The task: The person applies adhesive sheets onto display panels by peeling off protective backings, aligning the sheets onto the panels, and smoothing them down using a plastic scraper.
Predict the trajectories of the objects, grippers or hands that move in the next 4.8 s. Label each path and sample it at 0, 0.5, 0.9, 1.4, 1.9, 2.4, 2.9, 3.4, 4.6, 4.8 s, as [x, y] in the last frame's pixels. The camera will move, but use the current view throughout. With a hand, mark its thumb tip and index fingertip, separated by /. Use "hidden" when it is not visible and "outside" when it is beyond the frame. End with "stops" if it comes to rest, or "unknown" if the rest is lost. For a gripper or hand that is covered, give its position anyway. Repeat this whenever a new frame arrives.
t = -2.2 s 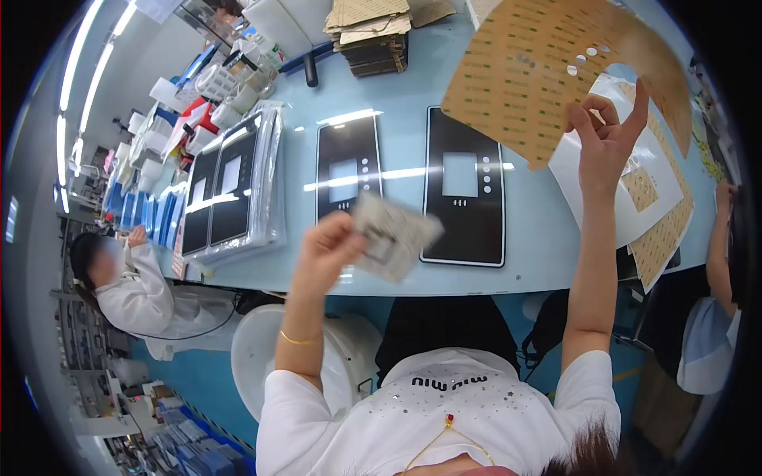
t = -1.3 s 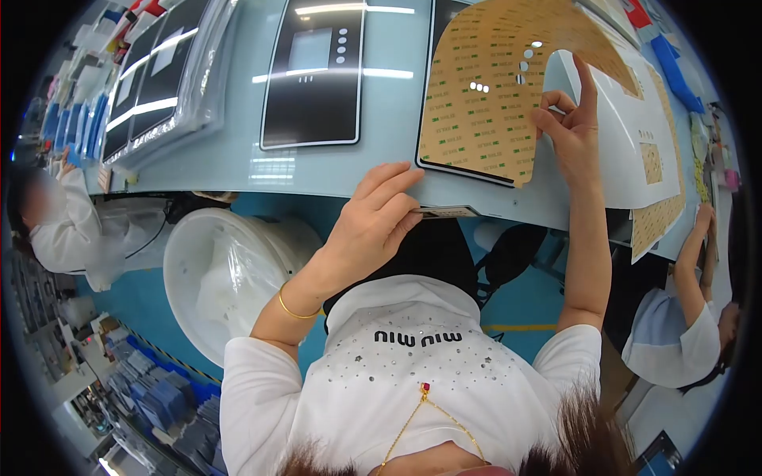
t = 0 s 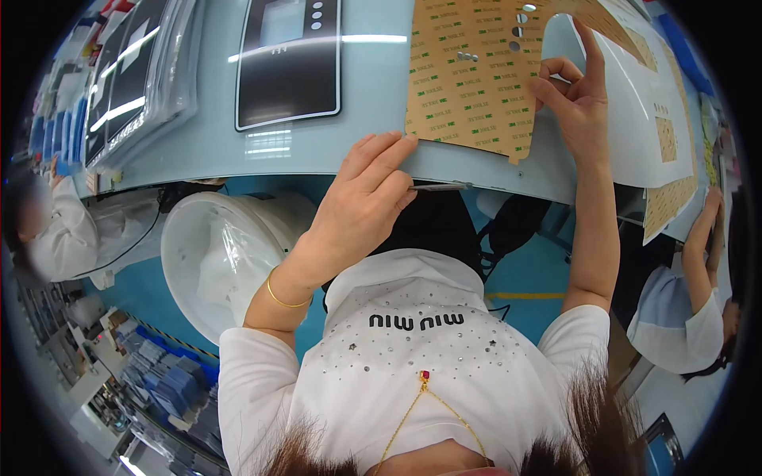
tan 3M adhesive sheet: [488, 48] [500, 52] [502, 54] [492, 38] [486, 30] [501, 51] [512, 41] [499, 54] [494, 39] [496, 10]
white plastic scraper: [435, 187] [438, 186] [456, 194] [508, 238] [470, 111] [480, 156] [479, 162] [478, 168] [484, 106] [490, 106]
left hand: [408, 193]/[399, 187] [408, 192]/[400, 188] [429, 199]/[425, 193] [454, 224]/[482, 213] [424, 93]/[447, 91] [446, 156]/[468, 152] [495, 102]/[516, 102] [442, 146]/[460, 143] [460, 123]/[467, 115] [493, 135]/[502, 120]
right hand: [535, 82]/[567, 24] [533, 83]/[572, 23] [531, 87]/[563, 24] [529, 85]/[561, 26] [530, 86]/[560, 25] [528, 87]/[552, 27] [532, 76]/[553, 21] [533, 79]/[554, 21] [543, 68]/[543, 14] [541, 28]/[544, 0]

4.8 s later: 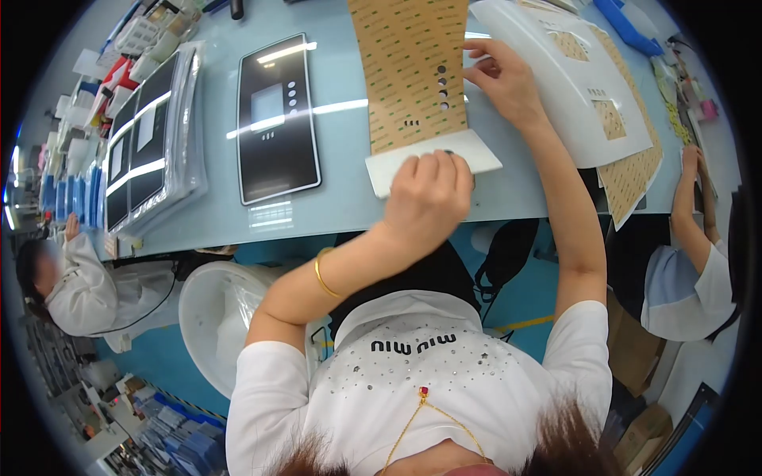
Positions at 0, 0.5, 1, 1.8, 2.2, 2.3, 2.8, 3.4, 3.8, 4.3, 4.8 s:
tan 3M adhesive sheet: [413, 77] [415, 87] [413, 88] [414, 68] [414, 84] [413, 81] [415, 81] [416, 102] stops
white plastic scraper: [433, 155] [440, 153] [450, 144] [451, 78] [438, 105] [438, 102] [440, 84] [445, 18] [461, 142] [370, 14] hidden
left hand: [441, 177]/[444, 163] [451, 176]/[456, 159] [456, 169]/[464, 149] [433, 110]/[438, 104] [439, 129]/[442, 127] [441, 125]/[444, 123] [443, 111]/[446, 106] [420, 27]/[422, 27] [431, 141]/[446, 127] [350, 16]/[350, 19] [406, 112]/[398, 109]
right hand: [469, 71]/[466, 44] [453, 63]/[462, 58] [451, 61]/[461, 58] [451, 61]/[455, 53] [446, 48]/[450, 42] [447, 46]/[452, 41] [444, 43]/[443, 35] [454, 16]/[449, 0] [454, 11]/[450, 0] [447, 8]/outside [413, 84]/[405, 65]

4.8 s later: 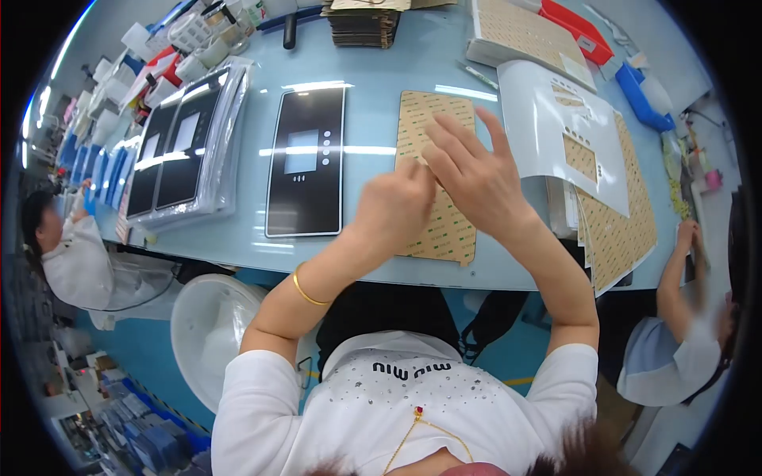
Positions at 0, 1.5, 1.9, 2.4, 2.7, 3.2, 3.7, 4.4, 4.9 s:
tan 3M adhesive sheet: [437, 173] [437, 173] [437, 173] [437, 173] [437, 173] [437, 173] [439, 167] [412, 158] [430, 145]
white plastic scraper: hidden [353, 106] [358, 139] [384, 240] [329, 164] [356, 65] [379, 51] stops
left hand: [428, 187]/[421, 183] [292, 148]/[294, 146] [294, 147]/[295, 145] [294, 145]/[295, 143] [296, 144]/[296, 142] [299, 145]/[301, 142] [410, 240]/[424, 197] [384, 116]/[397, 122] [391, 120]/[406, 128]
right hand: [438, 164]/[435, 149] [437, 123]/[426, 120] [444, 142]/[432, 142] [437, 238]/[429, 234] [418, 163]/[407, 162] [416, 75]/[407, 68] [451, 81]/[459, 82] [473, 82]/[461, 77] [489, 65]/[485, 70]

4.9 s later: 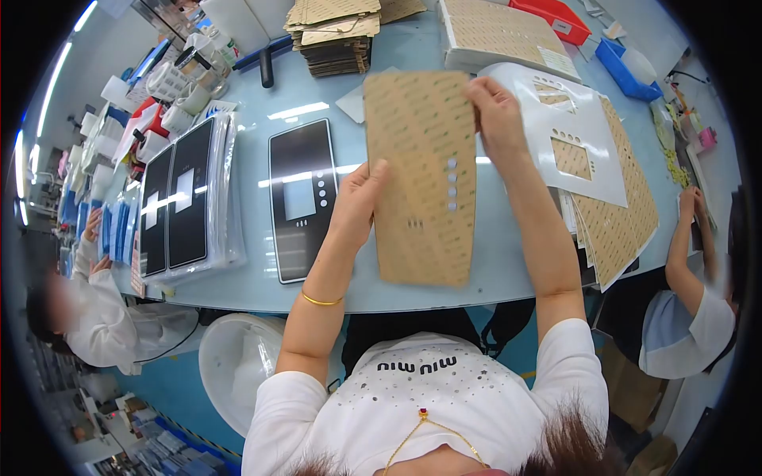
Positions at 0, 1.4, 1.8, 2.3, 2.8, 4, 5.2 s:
tan 3M adhesive sheet: [421, 178] outside stops
black display panel: [304, 198] [307, 199] [348, 203] [370, 193] [379, 206] stops
white backing sheet with tan cutouts: [560, 129] [560, 129] [560, 129] [554, 126] [436, 212] hidden hidden
white backing sheet with tan adhesive pieces: [617, 224] [617, 224] [617, 224] [617, 224] [617, 224] [604, 195] [597, 199]
left hand: [380, 160]/[396, 163] [318, 258]/[270, 204] [358, 283]/[317, 223] [415, 266]/[394, 201] [347, 254]/[346, 221] [431, 237]/[436, 237] [555, 175]/[554, 164]
right hand: [468, 85]/[466, 90] [399, 141]/[394, 125] [336, 120]/[341, 114] [520, 170]/[502, 140] [466, 313]/[461, 283] [565, 185]/[578, 174] [559, 167]/[561, 163]

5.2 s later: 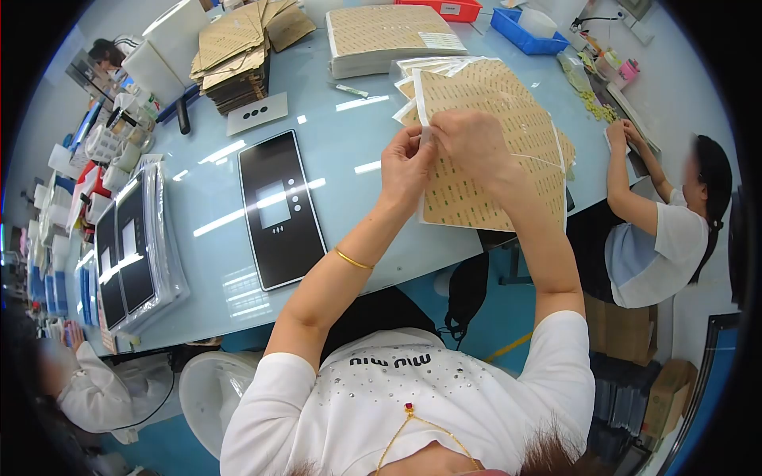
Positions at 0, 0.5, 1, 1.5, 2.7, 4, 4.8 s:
white plastic scraper: [257, 113] [257, 113] [257, 113] [257, 113] [257, 113] [238, 229] [297, 322]
white backing sheet with tan adhesive pieces: [491, 149] [478, 153] [456, 136] [486, 126] stops
tan 3M adhesive sheet: [482, 101] [489, 96] [623, 132] [577, 31] [258, 103] [347, 46] [278, 202]
left hand: [435, 138]/[433, 130] [424, 139]/[426, 127] [387, 135]/[387, 126] [483, 120]/[456, 70] [238, 177]/[226, 153] [223, 225]/[223, 228] [283, 330]/[279, 329]
right hand: [437, 130]/[440, 126] [467, 95]/[468, 98] [654, 137]/[650, 132] [607, 58]/[600, 50] [321, 112]/[324, 45] [386, 58]/[427, 10] [306, 207]/[299, 153]

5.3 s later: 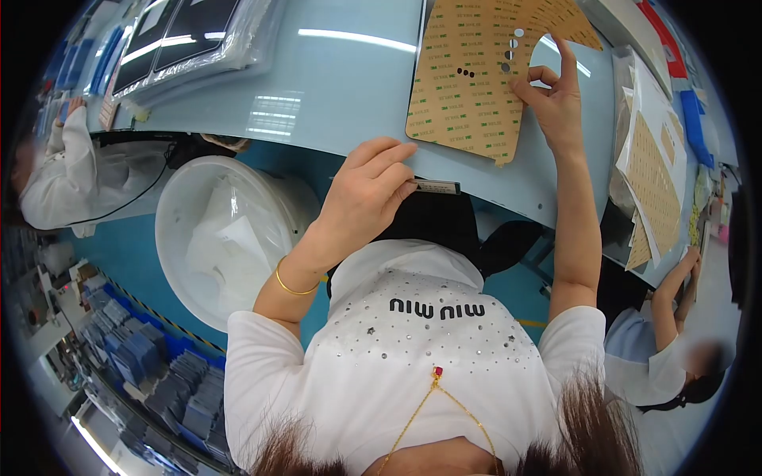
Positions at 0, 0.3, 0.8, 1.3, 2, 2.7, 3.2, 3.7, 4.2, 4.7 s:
white plastic scraper: [429, 186] [430, 185] [426, 185] [427, 184] [511, 216] [477, 147] [385, 150] [508, 138] [402, 119] [477, 48]
left hand: [408, 183]/[404, 177] [407, 182]/[404, 177] [405, 182]/[403, 177] [405, 182]/[402, 177] [495, 203]/[497, 197] [472, 161]/[486, 161] [384, 172]/[403, 171] [490, 131]/[504, 129] [423, 151]/[437, 142] [458, 67]/[469, 60]
right hand: [514, 81]/[544, 36] [514, 80]/[543, 36] [509, 78]/[539, 34] [508, 78]/[536, 33] [517, 81]/[543, 30] [517, 81]/[542, 30] [519, 79]/[542, 31] [538, 71]/[559, 35] [530, 24]/[529, 13] [521, 22]/[520, 18]

